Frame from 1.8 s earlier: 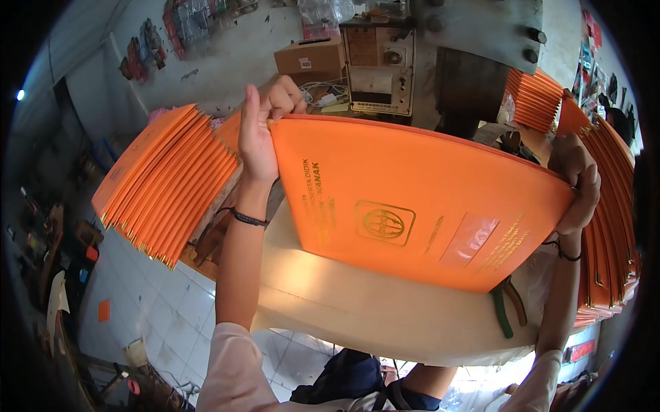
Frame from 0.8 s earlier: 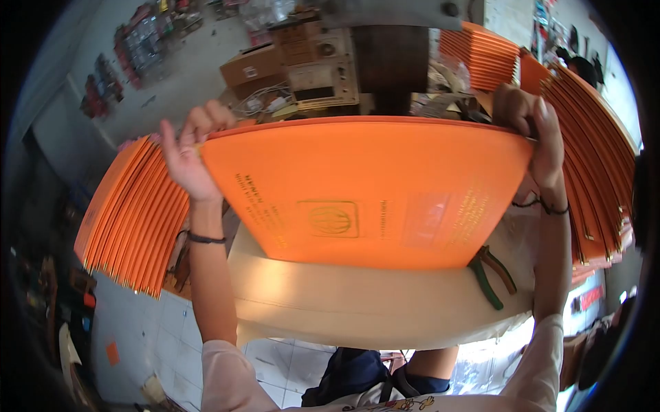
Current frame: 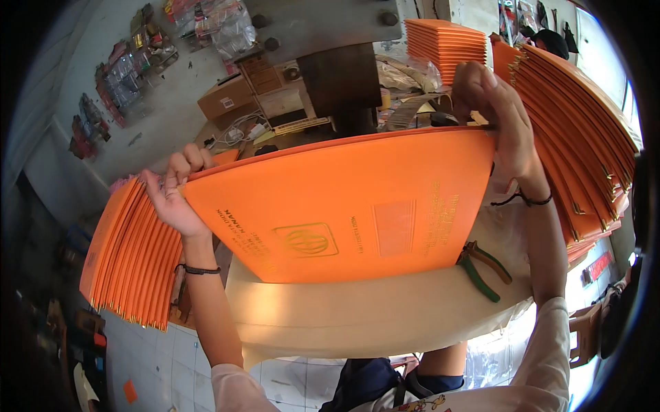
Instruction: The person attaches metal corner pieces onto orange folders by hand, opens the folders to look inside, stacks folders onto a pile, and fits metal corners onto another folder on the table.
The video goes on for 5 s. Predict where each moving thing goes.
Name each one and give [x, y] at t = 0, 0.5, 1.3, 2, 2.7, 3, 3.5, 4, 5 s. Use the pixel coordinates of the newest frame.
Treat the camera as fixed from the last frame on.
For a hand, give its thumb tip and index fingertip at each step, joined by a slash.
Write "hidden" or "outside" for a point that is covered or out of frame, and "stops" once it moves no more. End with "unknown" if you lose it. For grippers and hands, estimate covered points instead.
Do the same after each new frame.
orange folder with gold corners: [345, 211] [346, 210] [339, 213] [339, 215] [339, 212] [344, 209] [338, 241] [131, 278] [103, 245]
left hand: [148, 166]/[180, 183] [164, 157]/[187, 175] [158, 159]/[183, 178] [149, 166]/[179, 178] [205, 196]/[227, 160] [205, 201]/[233, 164] [221, 281]/[231, 247] unknown
right hand: [491, 62]/[479, 107] [503, 71]/[485, 120] [491, 78]/[477, 118] [477, 89]/[472, 115] [458, 126]/[449, 116] [435, 159]/[454, 145] [494, 261]/[503, 236] [131, 386]/[121, 340] [88, 276]/[108, 297]

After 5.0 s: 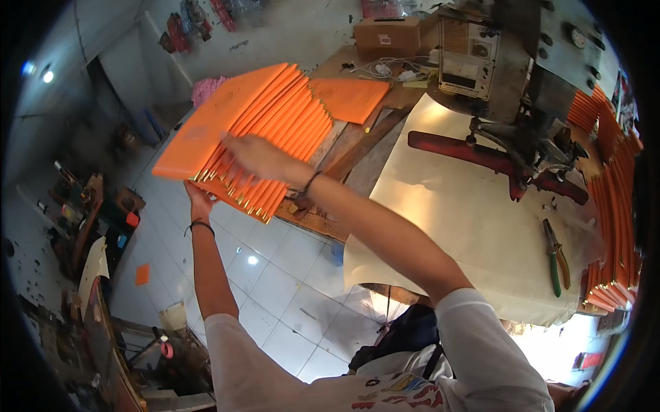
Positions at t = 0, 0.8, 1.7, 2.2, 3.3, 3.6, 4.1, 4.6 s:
orange folder with gold corners: [214, 118] [223, 117] [231, 102] [236, 100] [226, 117] stops
left hand: [187, 175]/[206, 171] [150, 177]/[150, 160] [168, 151]/[175, 143] [168, 150]/[174, 143] [215, 207]/[222, 204] [218, 209]/[225, 206] [219, 194]/[228, 189] [219, 193]/[228, 188]
right hand: [224, 133]/[233, 165] [333, 123]/[332, 135] [348, 122]/[345, 111] [360, 110]/[358, 105] [329, 96]/[330, 111] [333, 94]/[335, 110] [332, 92]/[336, 108] [332, 95]/[338, 114]

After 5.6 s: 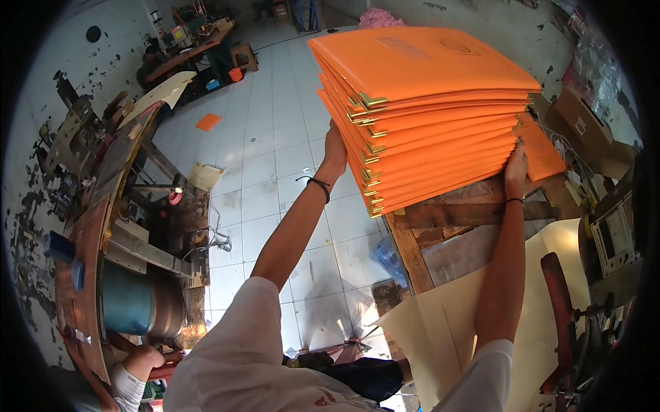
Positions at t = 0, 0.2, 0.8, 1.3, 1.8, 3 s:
left hand: [336, 119]/[347, 118] [337, 120]/[350, 122] [310, 94]/[316, 86] [302, 81]/[310, 70] [231, 358]/[222, 352] [258, 395]/[256, 394]
right hand: [522, 139]/[509, 147] [521, 142]/[509, 153] [522, 143]/[517, 143] [517, 144]/[511, 146] [512, 157]/[518, 142] [504, 159]/[509, 149]

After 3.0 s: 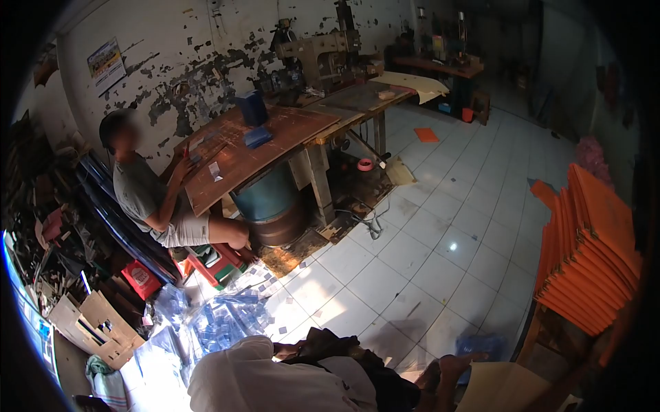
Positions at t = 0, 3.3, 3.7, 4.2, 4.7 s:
left hand: [293, 342]/[289, 339] [628, 224]/[620, 207] [632, 241]/[626, 220] [633, 237]/[625, 220] unknown

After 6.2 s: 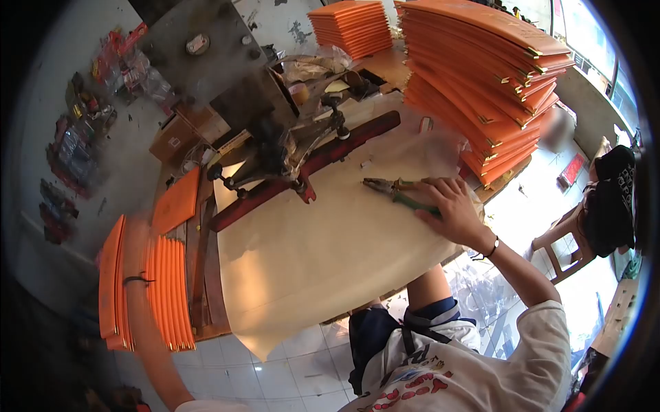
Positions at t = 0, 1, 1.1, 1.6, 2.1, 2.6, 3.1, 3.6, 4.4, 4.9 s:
orange folder with gold corners: [485, 23] [485, 23] [485, 23] [485, 23] [485, 23] [485, 23] [485, 23] [486, 24] [478, 199] [282, 205]
left hand: [155, 225]/[150, 211] [224, 199]/[229, 205] [223, 199]/[230, 204] [177, 220]/[208, 194] [185, 212]/[222, 207] [204, 207]/[229, 210] [205, 208]/[226, 211] [206, 209]/[222, 212] [208, 213]/[220, 220] [207, 219]/[217, 221]
right hand: [422, 214]/[422, 186] [361, 96]/[369, 111] [364, 96]/[372, 115] [379, 81]/[370, 106] [373, 87]/[362, 113] [379, 84]/[370, 104] [523, 28]/[521, 17] [542, 75]/[547, 54] unknown

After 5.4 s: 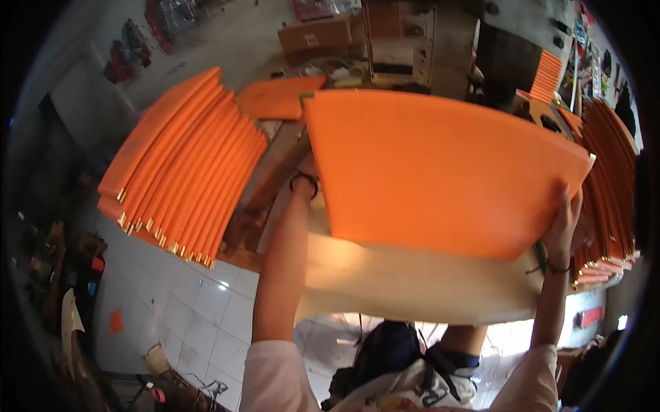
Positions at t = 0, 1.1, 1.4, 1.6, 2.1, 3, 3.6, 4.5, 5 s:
orange folder with gold corners: [433, 173] [454, 176] [480, 163] [488, 165] [487, 167] [483, 171] [479, 168] [479, 176] [486, 183]
left hand: [327, 137]/[328, 142] [310, 192]/[319, 133] [315, 117]/[292, 79] [331, 107]/[305, 71] [339, 105]/[317, 71] [338, 77]/[330, 75] [342, 82]/[341, 74] [320, 99]/[323, 86] [324, 82]/[316, 95]
right hand: [564, 187]/[559, 174] [563, 179]/[592, 160] [562, 194]/[597, 168] [563, 195]/[599, 171] [572, 192]/[601, 160] [586, 142]/[580, 149] [591, 160]/[583, 162] [600, 177]/[586, 164] [608, 190]/[585, 163]

